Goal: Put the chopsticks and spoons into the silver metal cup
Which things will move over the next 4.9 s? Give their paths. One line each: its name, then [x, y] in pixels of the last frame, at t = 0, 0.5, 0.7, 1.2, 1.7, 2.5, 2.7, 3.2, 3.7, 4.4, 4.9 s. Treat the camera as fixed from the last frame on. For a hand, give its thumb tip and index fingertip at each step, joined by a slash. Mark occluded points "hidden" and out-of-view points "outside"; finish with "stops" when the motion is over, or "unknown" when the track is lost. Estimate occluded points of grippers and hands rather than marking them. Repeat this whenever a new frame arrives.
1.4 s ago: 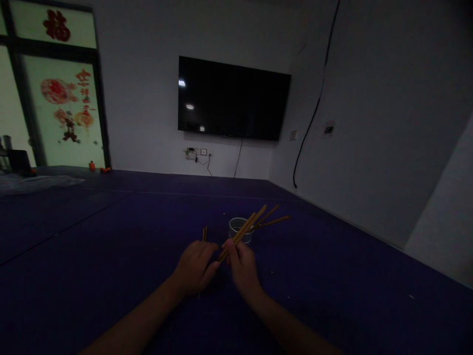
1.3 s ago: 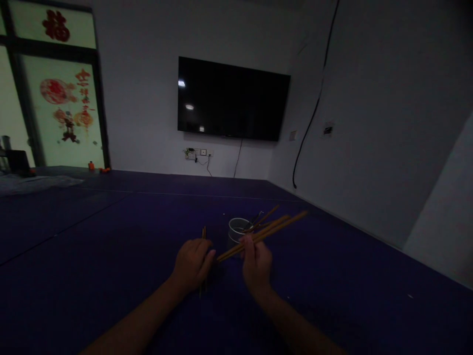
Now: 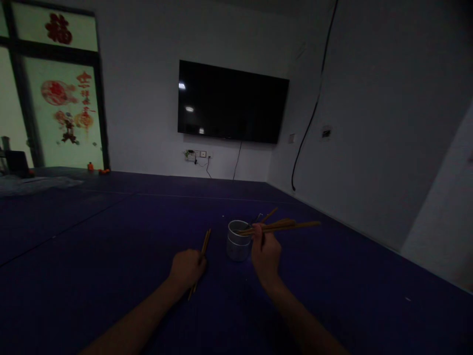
bunch of wooden chopsticks: [278, 228] [272, 218] [267, 219] [276, 220] [263, 217] stops
right hand: [258, 228]/[252, 228] [259, 223]/[253, 227] [256, 223]/[251, 229] [263, 222]/[255, 225] [251, 223]/[249, 232] [248, 228]/[249, 238] [248, 228]/[249, 239] [255, 224]/[257, 232] [241, 245]/[239, 233] [211, 267]/[210, 274] [209, 269]/[211, 276]

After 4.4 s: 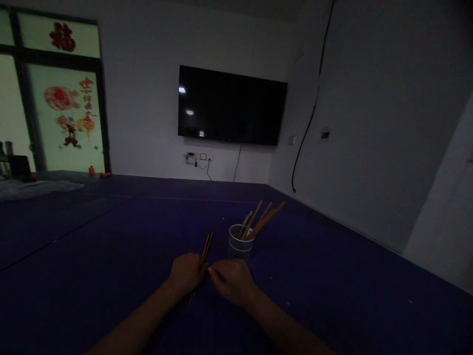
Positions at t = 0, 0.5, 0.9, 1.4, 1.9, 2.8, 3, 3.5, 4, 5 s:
bunch of wooden chopsticks: [202, 263] [201, 263] [201, 263] [199, 264] [202, 263] [200, 265] [200, 261] [212, 248] [219, 249] [220, 250]
left hand: [205, 265]/[199, 268] [202, 265]/[199, 269] [202, 262]/[198, 269] [202, 262]/[197, 269] [205, 262]/[199, 270] [201, 267]/[196, 269] [201, 264]/[197, 268] [210, 256]/[206, 260] [214, 261]/[210, 265] [214, 263]/[212, 267]
right hand: [211, 270]/[211, 277] [210, 272]/[212, 280] [205, 284]/[208, 286] [202, 289]/[204, 289] [204, 287]/[205, 289] [204, 288]/[206, 288] [205, 283]/[207, 285] [213, 260]/[211, 256] [215, 258]/[212, 264] [215, 257]/[216, 269]

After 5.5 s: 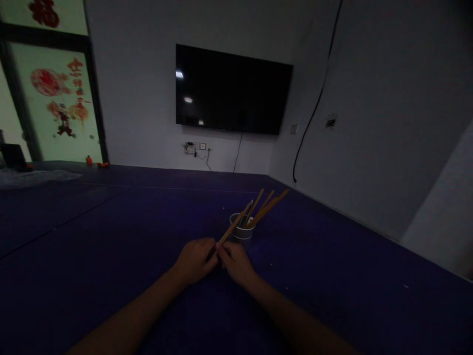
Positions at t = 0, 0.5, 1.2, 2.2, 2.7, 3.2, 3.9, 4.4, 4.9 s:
bunch of wooden chopsticks: [224, 238] [225, 238] [229, 234] [232, 233] [233, 235] [233, 234] [237, 235] [278, 226] [277, 212]
left hand: [217, 252]/[213, 257] [217, 253]/[213, 257] [218, 257]/[213, 259] [219, 256]/[219, 249] [223, 261]/[222, 255] [223, 264]/[221, 259] [231, 273]/[220, 281] [231, 273]/[220, 276] [229, 267]/[218, 273]
right hand: [216, 244]/[218, 260] [216, 244]/[218, 262] [221, 241]/[222, 258] [224, 238]/[217, 246] [224, 238]/[219, 245] [224, 238]/[218, 246] [227, 240]/[222, 227] [260, 216]/[252, 219] [259, 211]/[253, 221]

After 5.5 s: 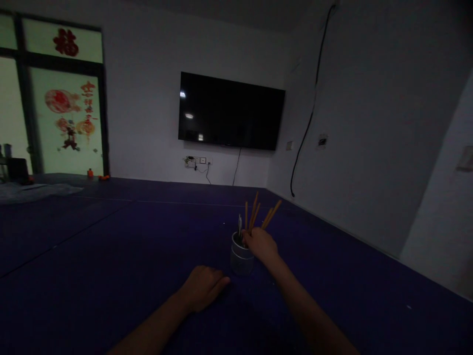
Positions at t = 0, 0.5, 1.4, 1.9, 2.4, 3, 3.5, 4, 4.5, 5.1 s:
left hand: [230, 280]/[219, 289] [230, 281]/[220, 289] [230, 281]/[219, 290] [229, 279]/[220, 288] [221, 280]/[219, 280] [218, 282]/[217, 283] [218, 282]/[217, 285] [217, 283]/[217, 286] [216, 283]/[217, 284] [222, 274]/[220, 275]
right hand: [244, 230]/[246, 241] [247, 223]/[249, 231] [254, 221]/[270, 211] [243, 226]/[245, 215] [211, 273]/[219, 279] [209, 275]/[215, 282] [208, 275]/[215, 281] [208, 275]/[215, 282] [209, 275]/[215, 283] [231, 251]/[229, 247]

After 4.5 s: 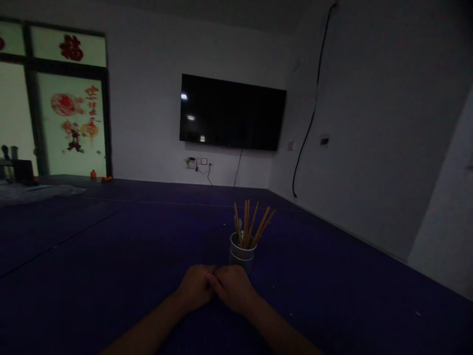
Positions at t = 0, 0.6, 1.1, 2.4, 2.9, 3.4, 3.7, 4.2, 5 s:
silver metal cup: [242, 252] [242, 252] [239, 248] [161, 233] [162, 233] [163, 232] [162, 237] stops
left hand: [215, 285]/[215, 286] [220, 275]/[218, 277] [217, 272]/[215, 276] [173, 235]/[152, 227] unknown
right hand: [207, 276]/[214, 284] [229, 252]/[228, 248] [232, 248]/[243, 249] [205, 280]/[210, 290] [208, 277]/[213, 287] [206, 280]/[210, 288] [219, 276]/[205, 273] [207, 292]/[205, 292] [208, 290]/[204, 291]

